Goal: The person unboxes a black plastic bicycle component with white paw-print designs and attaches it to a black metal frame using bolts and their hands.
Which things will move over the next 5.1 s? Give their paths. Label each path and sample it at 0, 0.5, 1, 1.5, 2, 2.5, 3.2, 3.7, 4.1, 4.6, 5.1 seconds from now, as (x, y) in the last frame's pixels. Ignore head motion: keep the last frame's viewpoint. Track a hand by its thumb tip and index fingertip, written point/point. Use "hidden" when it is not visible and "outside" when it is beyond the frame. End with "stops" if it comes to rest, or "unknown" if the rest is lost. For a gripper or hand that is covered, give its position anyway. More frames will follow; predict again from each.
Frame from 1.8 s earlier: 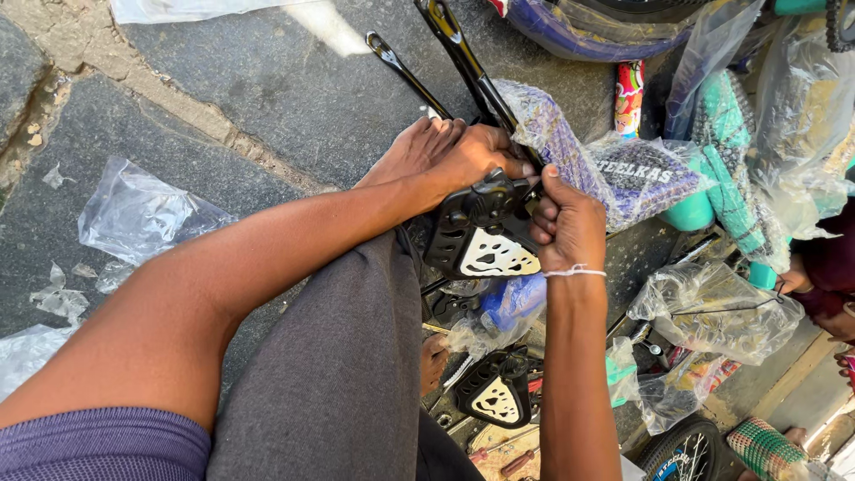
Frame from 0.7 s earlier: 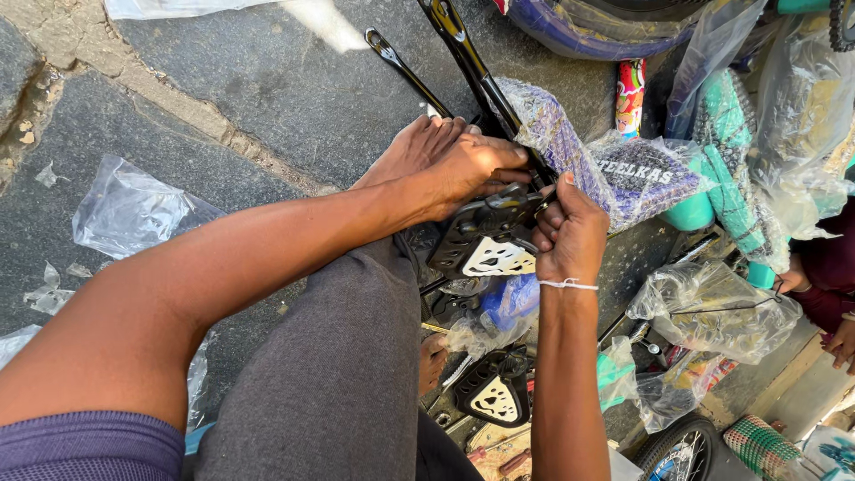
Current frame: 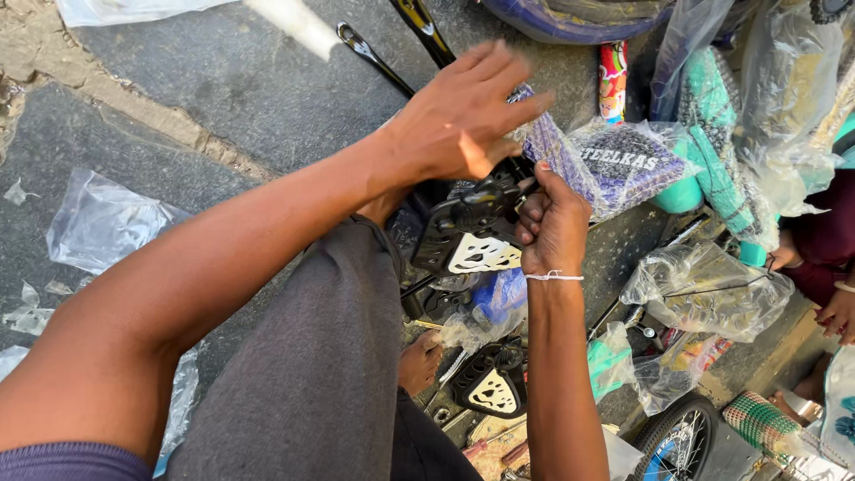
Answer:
black metal carrier frame with bubble-wrapped purple seat: (554, 151) (565, 151) (574, 155) (571, 149) (574, 144) (568, 138) (572, 138) (570, 139) (565, 142) (566, 143) (560, 133)
black plastic footrest guard with white paw prints: (470, 238) (478, 237) (485, 240) (498, 247) (499, 243) (498, 241) (493, 231) (514, 247) (508, 247) (497, 243) (495, 234)
left hand: (520, 138)/(554, 85) (510, 132)/(540, 97) (498, 145)/(558, 98) (498, 117)/(556, 94) (491, 115)/(548, 90) (491, 118)/(546, 92) (502, 125)/(562, 83) unknown
right hand: (546, 165)/(546, 191) (552, 165)/(538, 185) (551, 168)/(534, 188) (593, 178)/(564, 196) (576, 165)/(550, 185) (564, 152)/(545, 178) (544, 158)/(547, 194) (553, 157)/(560, 181) (539, 160)/(552, 176) (541, 162)/(549, 193) (543, 161)/(550, 195)

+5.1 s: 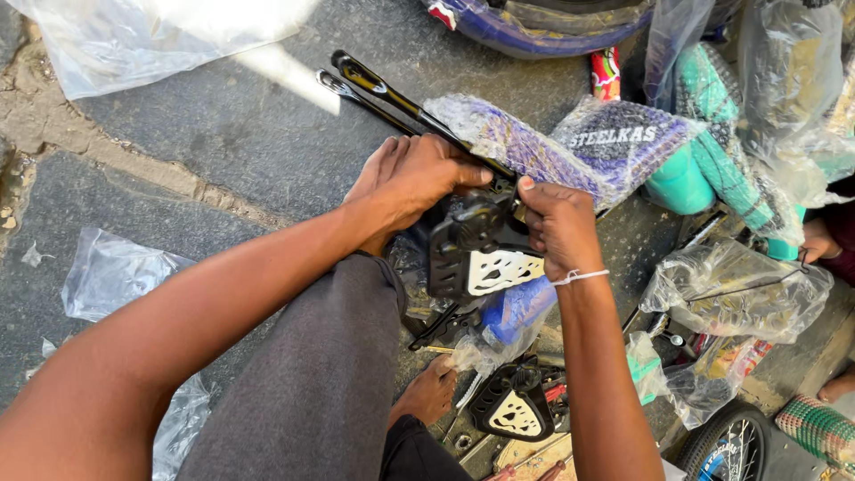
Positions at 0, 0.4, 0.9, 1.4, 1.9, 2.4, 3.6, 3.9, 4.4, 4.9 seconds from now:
black metal carrier frame with bubble-wrapped purple seat: (534, 151) (534, 152) (543, 155) (544, 155) (538, 157) (546, 159) (533, 157) (535, 153) (537, 164) (524, 173)
black plastic footrest guard with white paw prints: (486, 254) (477, 255) (478, 251) (479, 256) (469, 254) (474, 251) (462, 251) stops
left hand: (483, 181)/(476, 176) (466, 179)/(442, 176) (481, 180)/(476, 170) (472, 203)/(482, 172) (457, 195)/(460, 174) (483, 194)/(478, 176) (420, 195)/(436, 143) (424, 199)/(434, 153) (468, 189)/(473, 182) (493, 193)/(484, 192)
right hand: (522, 178)/(532, 210) (517, 178)/(520, 211) (517, 174)/(513, 205) (513, 173)/(511, 203) (511, 175)/(508, 206) (513, 193)/(507, 218) (517, 188)/(515, 183) (503, 199)/(507, 195) (500, 198)/(504, 200) (506, 227)/(510, 235)

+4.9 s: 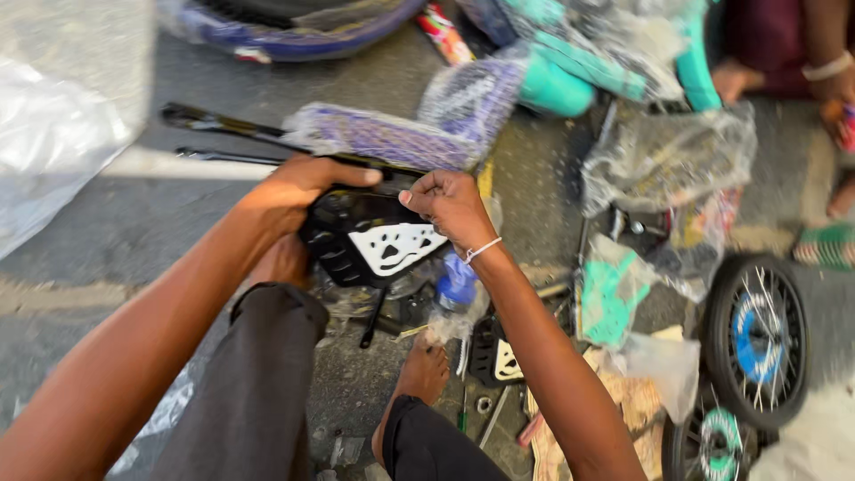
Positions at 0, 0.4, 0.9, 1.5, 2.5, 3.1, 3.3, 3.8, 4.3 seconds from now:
black metal carrier frame with bubble-wrapped purple seat: (401, 140) (394, 144) (377, 131) (403, 124) (424, 117) stops
black plastic footrest guard with white paw prints: (377, 238) (373, 242) (366, 228) (387, 234) (392, 224) (399, 227) (400, 229) (399, 225) (400, 222)
left hand: (375, 173)/(375, 175) (351, 180)/(348, 170) (332, 176)/(332, 154) (357, 165)/(354, 159) (370, 149)/(373, 155) (372, 153)/(367, 156) stops
right hand: (412, 196)/(422, 201) (531, 232)/(531, 223) (527, 242)/(533, 229) (506, 235)/(504, 229) (389, 181)/(371, 162) (385, 192)/(366, 176) stops

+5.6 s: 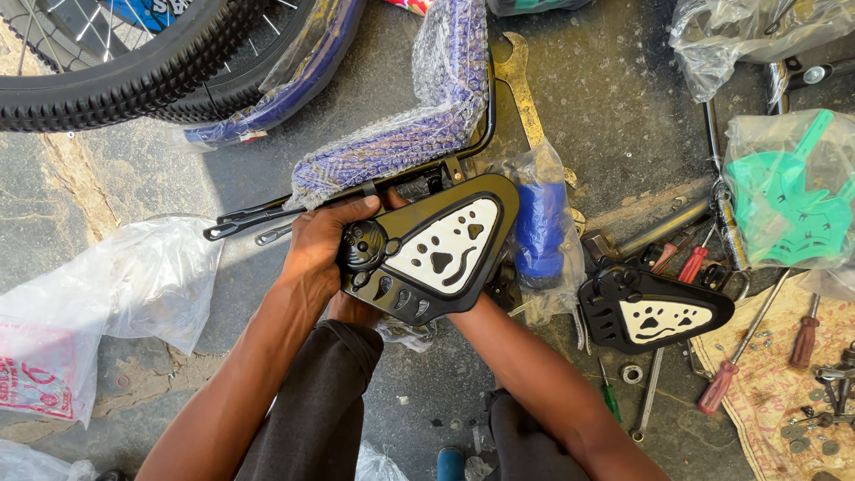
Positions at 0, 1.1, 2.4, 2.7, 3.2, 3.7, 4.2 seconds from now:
black metal carrier frame with bubble-wrapped purple seat: (401, 147) (386, 170) (382, 171) (391, 168) (388, 170) (380, 175) (382, 173)
black plastic footrest guard with white paw prints: (430, 249) (410, 278) (419, 271) (428, 270) (426, 271) stops
left hand: (370, 203)/(369, 202) (363, 222)/(381, 223) (380, 244)/(354, 233) (384, 248)/(352, 227) (383, 249)/(357, 227) (369, 256)/(369, 237) (377, 236)/(374, 236)
right hand: (409, 235)/(393, 235) (377, 229)/(405, 222) (380, 229)/(412, 219) (382, 229)/(414, 219) (383, 228)/(414, 218) (381, 231)/(413, 221) (375, 229)/(408, 219)

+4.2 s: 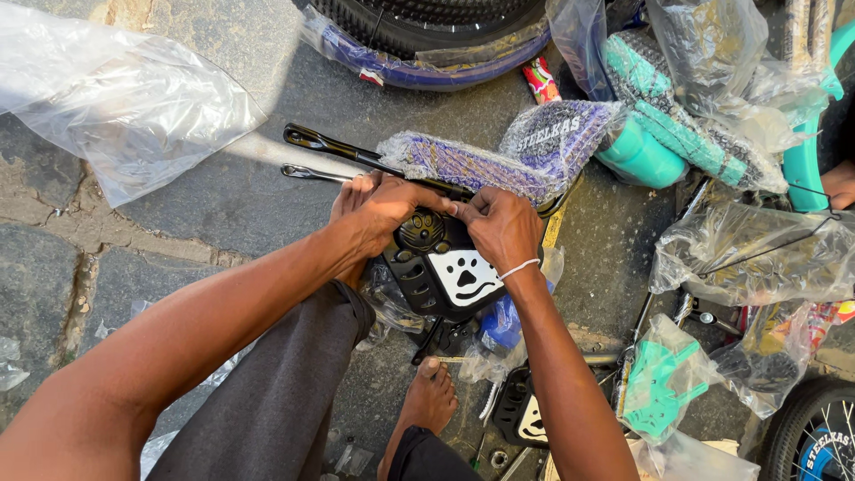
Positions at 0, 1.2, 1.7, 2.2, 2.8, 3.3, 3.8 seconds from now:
black metal carrier frame with bubble-wrapped purple seat: (478, 167) (511, 175) (526, 183) (545, 201) (531, 178) (523, 177) (517, 175)
black plastic footrest guard with white paw prints: (445, 263) (475, 261) (451, 261) (479, 269) (470, 250) (467, 252) (460, 248)
left hand: (427, 209)/(421, 207) (495, 219)/(505, 204) (506, 237)/(478, 228) (529, 263)/(504, 230) (528, 245)/(512, 232) (537, 248)/(529, 236) (520, 240)/(510, 232)
right hand: (447, 205)/(473, 217) (595, 296)/(599, 297) (518, 260)/(511, 258) (503, 241)/(501, 232) (507, 222)/(501, 212) (495, 217)/(496, 209) (491, 220)/(494, 207)

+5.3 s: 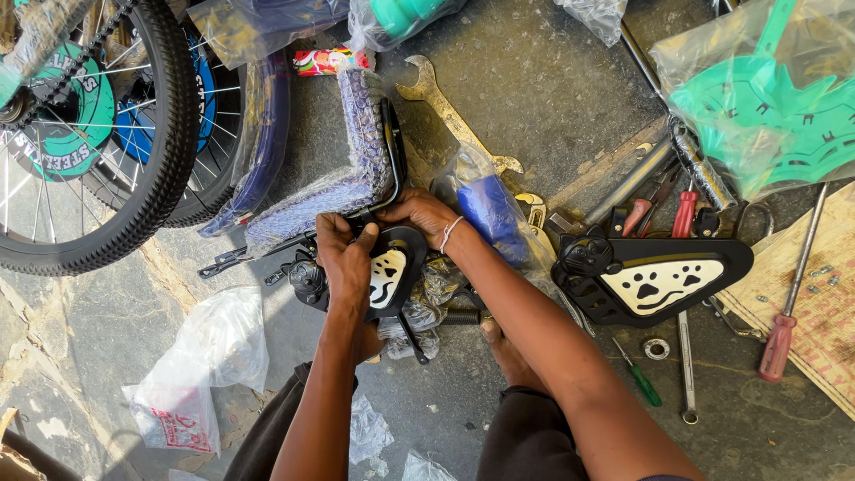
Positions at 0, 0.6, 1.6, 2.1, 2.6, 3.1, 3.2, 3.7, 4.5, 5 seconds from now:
right hand: (382, 214)/(374, 210) (381, 216)/(371, 213) (382, 214)/(371, 211) (384, 216)/(371, 210) (381, 216)/(370, 213) (409, 193)/(389, 212) (407, 196)/(388, 214) (400, 201)/(387, 213) (404, 193)/(392, 207) (401, 195)/(392, 206)

